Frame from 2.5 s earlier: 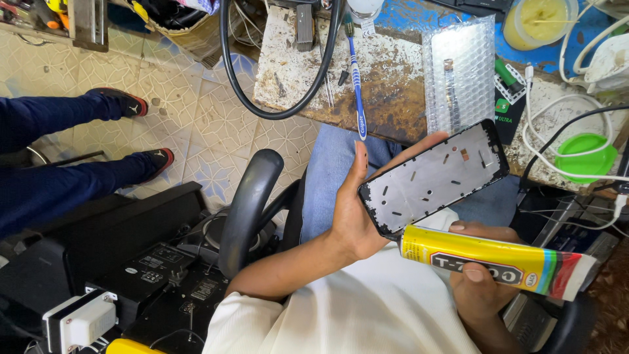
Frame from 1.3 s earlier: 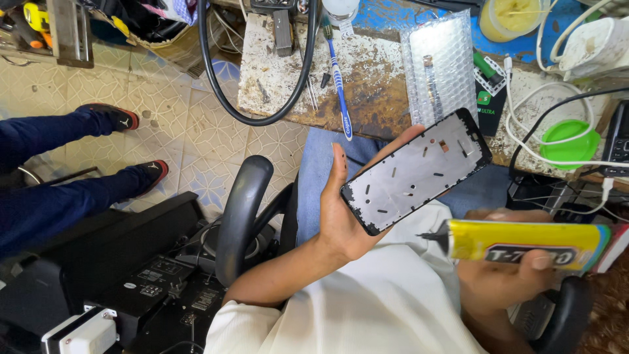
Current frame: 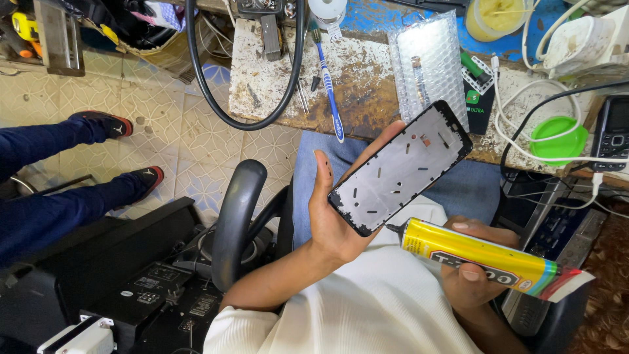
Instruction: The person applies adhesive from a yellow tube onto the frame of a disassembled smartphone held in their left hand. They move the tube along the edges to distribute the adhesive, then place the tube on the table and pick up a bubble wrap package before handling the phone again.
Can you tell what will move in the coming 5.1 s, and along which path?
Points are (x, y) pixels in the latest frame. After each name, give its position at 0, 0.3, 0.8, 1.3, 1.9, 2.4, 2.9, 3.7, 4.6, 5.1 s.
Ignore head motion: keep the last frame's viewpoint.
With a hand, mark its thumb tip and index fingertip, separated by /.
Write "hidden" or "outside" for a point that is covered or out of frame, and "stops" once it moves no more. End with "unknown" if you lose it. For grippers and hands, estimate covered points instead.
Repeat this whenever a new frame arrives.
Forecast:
yellow T-7000 adhesive tube: (486, 262) (483, 263) (474, 270) (473, 271) (473, 272) (512, 263) (526, 254) (540, 210) (506, 206) (510, 218)
smartphone frame with silver plate: (400, 168) (399, 167) (399, 168) (399, 168) (399, 168) (400, 169) (399, 171) (351, 138) (370, 101) (361, 101)
left hand: (318, 154)/(401, 131) (318, 154)/(400, 131) (317, 156)/(400, 131) (317, 158)/(399, 131) (318, 158)/(401, 132) (319, 157)/(401, 132) (321, 155)/(402, 133) (297, 154)/(334, 128) (346, 146)/(342, 112) outside
right hand: (474, 274)/(471, 239) (466, 274)/(468, 241) (456, 285)/(462, 248) (455, 285)/(460, 248) (455, 286)/(464, 252) (497, 272)/(493, 240) (516, 257)/(515, 231) (572, 260)/(544, 181) (541, 255)/(506, 176) (544, 269)/(509, 186)

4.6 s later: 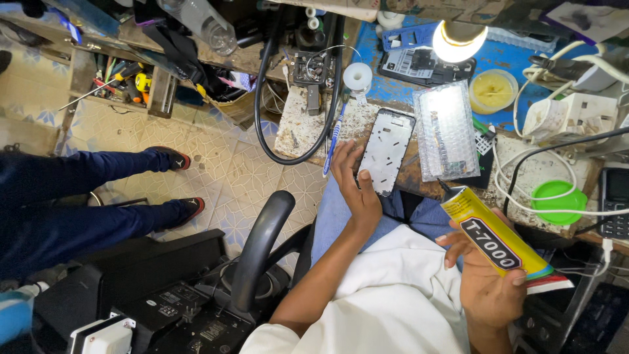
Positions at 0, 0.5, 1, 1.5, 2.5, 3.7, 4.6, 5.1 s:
yellow T-7000 adhesive tube: (493, 241) (496, 251) (486, 248) (470, 249) (254, 187) (290, 195) (320, 213) (331, 213)
small black glue cap: hidden hidden hidden hidden hidden (349, 160) (345, 215) (339, 211)
left hand: (361, 178)/(361, 155) (218, 59)/(252, 21) outside (190, 8)/outside (244, 164)/(249, 170) (322, 201)/(300, 190) (349, 224)/(331, 208) (350, 225)/(332, 214)
right hand: (520, 282)/(496, 218) (524, 295)/(497, 226) (514, 287)/(490, 222) (496, 290)/(471, 225) (328, 159)/(330, 151) (346, 171)/(353, 165) (351, 223)/(344, 215) (348, 233)/(339, 214)

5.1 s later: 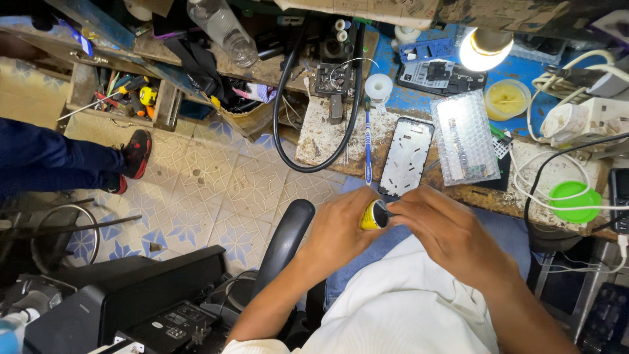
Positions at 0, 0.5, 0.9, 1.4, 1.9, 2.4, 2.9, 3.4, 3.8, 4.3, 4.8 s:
yellow T-7000 adhesive tube: (372, 215) (379, 238) (356, 242) (363, 225) (357, 223) (360, 145) (367, 76) (349, 70) (354, 71) (372, 66) (372, 66)
bubble wrap pouch: (464, 138) (464, 138) (464, 138) (464, 138) (464, 138) (464, 138) (464, 138) (464, 138) (466, 137) (476, 139) (448, 180)
small black glue cap: (389, 210) (400, 235) (416, 242) (428, 237) (402, 190) (371, 134) hidden hidden hidden (422, 44) (422, 44)
left hand: (393, 226)/(373, 216) (397, 263)/(380, 244) (389, 254)/(392, 247) (397, 238)/(403, 238) (385, 240)/(402, 236) (387, 158)/(372, 148) (385, 89)/(366, 52) (394, 66)/(402, 28) (409, 74)/(409, 46) (437, 145)/(439, 125) (426, 151)/(467, 147)
right hand: (402, 231)/(391, 213) (399, 247)/(406, 250) (414, 248)/(427, 269) (422, 239)/(432, 264) (425, 242)/(439, 262) (445, 225)/(444, 252) (453, 236)/(450, 260) (490, 208)/(487, 206) (495, 181)/(506, 173) (503, 169)/(502, 172) (495, 207)/(486, 203)

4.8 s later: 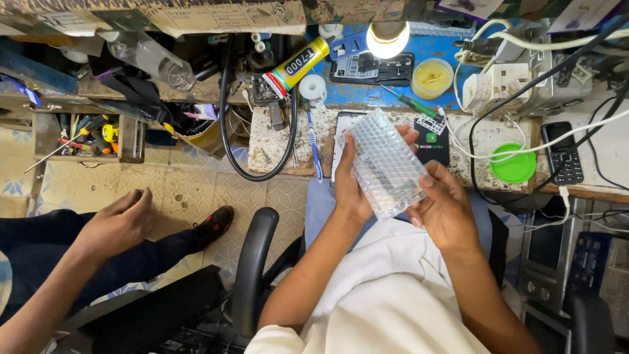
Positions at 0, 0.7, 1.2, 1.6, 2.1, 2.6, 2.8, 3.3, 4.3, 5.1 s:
smartphone frame with silver plate: (343, 138) (343, 138) (343, 138) (343, 138) (343, 138) (343, 138) (343, 138) (343, 138) (315, 147) (334, 202)
bubble wrap pouch: (385, 163) (370, 165) (371, 165) (369, 169) (379, 184) (365, 129) (407, 114) (365, 117) stops
replacement phone screen with flex cable: hidden (380, 176) (380, 175) (380, 183) (408, 237) (434, 247) (432, 245) (430, 235) (423, 119) (418, 182)
left hand: (353, 139)/(394, 129) (327, 148)/(367, 137) (336, 153)/(373, 138) (335, 164)/(369, 146) (360, 171)/(396, 164) (339, 123)/(341, 127) (397, 112)/(392, 129) (330, 194)/(344, 214) (288, 177)/(291, 178) (291, 180)/(317, 182)
right hand: (426, 181)/(421, 179) (411, 210)/(409, 203) (411, 207)/(404, 207) (407, 211)/(403, 212) (427, 218)/(390, 243) (476, 256)/(417, 248) (473, 255)/(414, 250) (472, 251)/(411, 235) (436, 132)/(406, 122) (441, 192)/(394, 194)

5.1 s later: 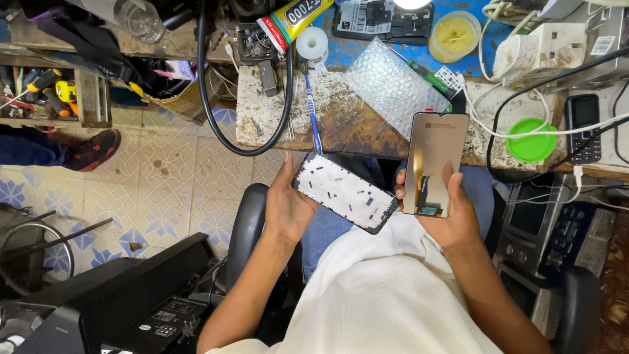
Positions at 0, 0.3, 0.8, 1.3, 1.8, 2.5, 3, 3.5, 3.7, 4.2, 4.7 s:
smartphone frame with silver plate: (345, 193) (344, 181) (347, 174) (350, 184) (335, 179) (338, 175) (337, 173) (338, 172) (322, 166) (315, 169) (315, 173)
replacement phone screen with flex cable: (435, 164) (434, 162) (472, 160) (463, 158) (470, 166) (454, 164) (439, 175) (399, 173) (380, 173) (371, 174) (369, 175)
left hand: (289, 159)/(318, 160) (272, 164)/(328, 146) (293, 167)/(345, 138) (296, 176)/(347, 146) (284, 177)/(335, 141) (292, 182)/(334, 139) (290, 177)/(328, 136) (297, 179)/(331, 139) (299, 180)/(328, 143) (305, 181)/(334, 148) (308, 182)/(339, 153)
right hand: (462, 176)/(406, 176) (463, 174)/(407, 173) (498, 180)/(438, 165) (468, 197)/(444, 168) (467, 221)/(451, 186) (444, 220)/(471, 162) (422, 218)/(462, 161) (387, 214)/(415, 160) (374, 212)/(392, 166) (365, 209)/(380, 167) (365, 210)/(378, 171)

